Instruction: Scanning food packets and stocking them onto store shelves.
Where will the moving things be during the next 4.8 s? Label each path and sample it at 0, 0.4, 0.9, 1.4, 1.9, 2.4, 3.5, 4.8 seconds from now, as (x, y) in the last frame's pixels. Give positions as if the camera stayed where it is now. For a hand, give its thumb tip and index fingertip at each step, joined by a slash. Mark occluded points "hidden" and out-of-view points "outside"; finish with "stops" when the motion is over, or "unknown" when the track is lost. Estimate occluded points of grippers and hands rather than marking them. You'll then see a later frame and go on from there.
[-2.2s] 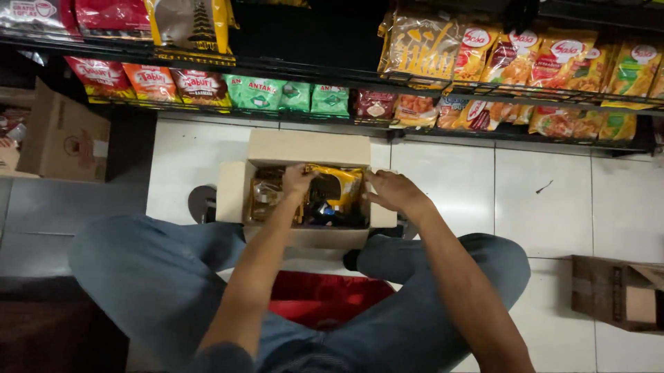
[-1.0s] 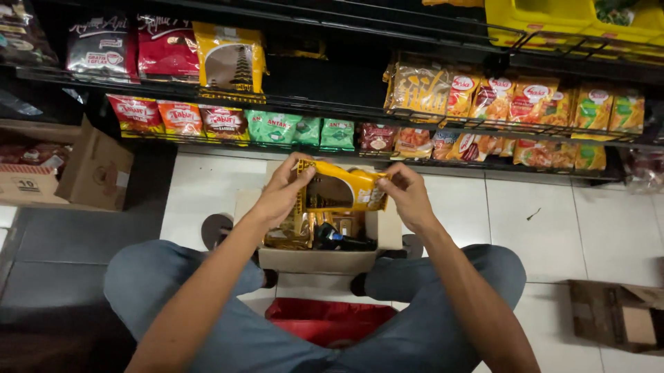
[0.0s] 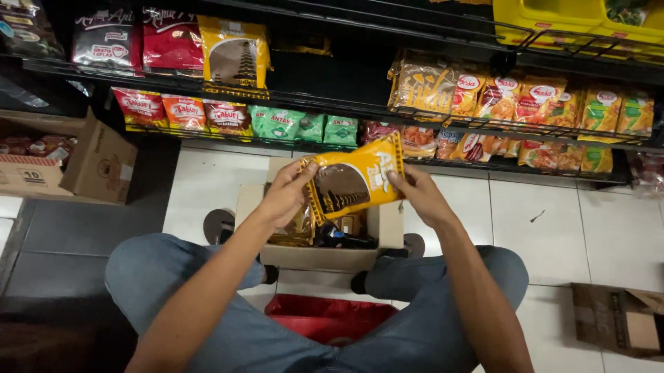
yellow ABC coffee packet: (355, 179) (350, 175) (354, 169) (342, 198) (317, 170) (302, 161) (247, 137) (250, 139)
black barcode scanner: (340, 237) (340, 237) (340, 237) (340, 237) (340, 237) (333, 239) (316, 235) (325, 228)
left hand: (315, 166)/(326, 164) (307, 162)/(316, 158) (314, 165)/(302, 149) (333, 190)/(338, 185) (269, 148)/(314, 147) (245, 140)/(297, 134) (175, 128)/(241, 104) (178, 128)/(241, 108)
right hand: (393, 171)/(387, 170) (391, 174)/(387, 179) (390, 176)/(385, 178) (371, 185)/(364, 174) (344, 243)/(349, 230) (344, 241)/(342, 225) (335, 247)/(332, 232) (330, 243)/(331, 233)

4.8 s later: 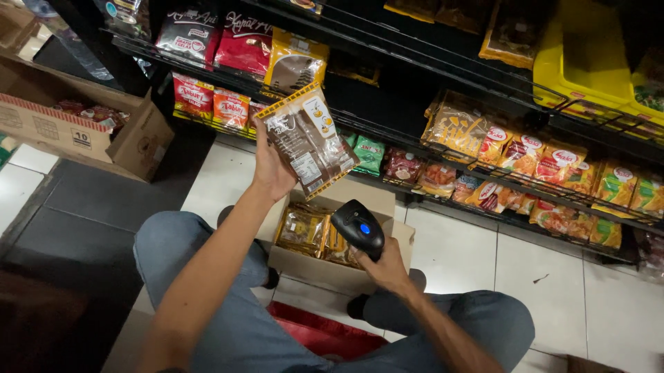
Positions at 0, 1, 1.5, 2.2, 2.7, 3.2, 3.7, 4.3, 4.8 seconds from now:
yellow ABC coffee packet: (307, 140) (311, 147) (305, 175) (316, 140) (313, 81) (311, 77) (308, 85) (306, 81) (305, 80)
black barcode scanner: (359, 230) (352, 248) (355, 253) stops
left hand: (253, 117)/(304, 113) (259, 121)/(308, 120) (278, 140)/(314, 147) (269, 121)/(289, 121) (293, 128)/(283, 107) (314, 134)/(316, 126) (282, 96)/(276, 74) (278, 88)/(269, 71) (272, 82)/(269, 81)
right hand: (354, 249)/(355, 241) (351, 257)/(362, 234) (343, 204)/(327, 204) (327, 164)/(336, 148) (322, 87)/(328, 73) (311, 83)/(326, 64) (304, 91)/(329, 72) (309, 103)/(319, 81) (312, 95)/(320, 89)

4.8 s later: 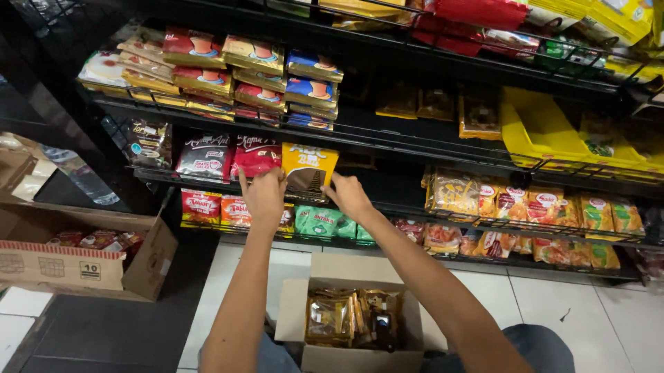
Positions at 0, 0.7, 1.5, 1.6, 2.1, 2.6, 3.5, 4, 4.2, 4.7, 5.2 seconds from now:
black barcode scanner: (383, 327) (383, 327) (383, 327) (383, 327) (383, 327) (383, 327) (394, 321) (402, 329) stops
brown packet with yellow edges: (328, 318) (328, 318) (328, 318) (328, 318) (328, 318) (328, 318) (340, 311) (412, 281) (418, 287) (400, 259) (397, 260)
left hand: (285, 182)/(282, 182) (294, 193)/(286, 193) (335, 201)/(341, 173) (335, 198)/(337, 169) (340, 204)/(335, 177) (369, 279)/(374, 265) (332, 316)/(335, 296) (402, 283)/(390, 266) (408, 288)/(398, 278) (389, 267)/(386, 260) (369, 265)/(377, 269)
right hand: (322, 187)/(327, 180) (324, 192)/(332, 187) (415, 266)/(417, 253) (426, 280)/(429, 270) (407, 307)/(406, 299) (384, 341)/(375, 329) (396, 328)/(392, 312) (412, 287)/(407, 276) (417, 290)/(410, 284) (398, 308)/(389, 305) (405, 299)/(403, 300)

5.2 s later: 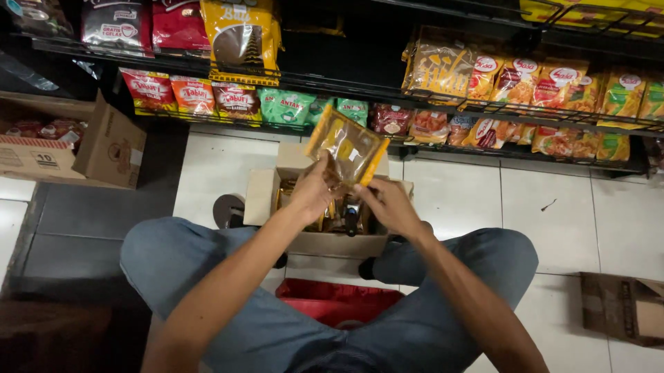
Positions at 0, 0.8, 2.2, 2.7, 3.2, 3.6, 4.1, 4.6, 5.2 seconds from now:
black barcode scanner: (352, 214) (352, 214) (357, 206) (343, 201) (342, 201) (339, 202) (338, 203) (338, 201) (350, 217)
brown packet with yellow edges: (347, 147) (336, 157) (256, 100) (284, 121) (300, 145) (296, 145) (296, 146) (297, 145) (285, 155)
left hand: (324, 153)/(337, 159) (322, 147)/(328, 149) (191, 96)/(240, 73) (227, 113)/(271, 95) (256, 115)/(286, 102) (253, 114)/(285, 102) (255, 115)/(288, 105) (255, 117)/(281, 116) (273, 135)/(295, 141)
right hand: (356, 189)/(356, 191) (364, 193)/(358, 187) (363, 242)/(349, 210) (332, 225)/(333, 220) (334, 224)/(338, 224) (331, 226)/(337, 225) (330, 228)/(335, 226) (331, 225)/(335, 219) (361, 223)/(358, 207)

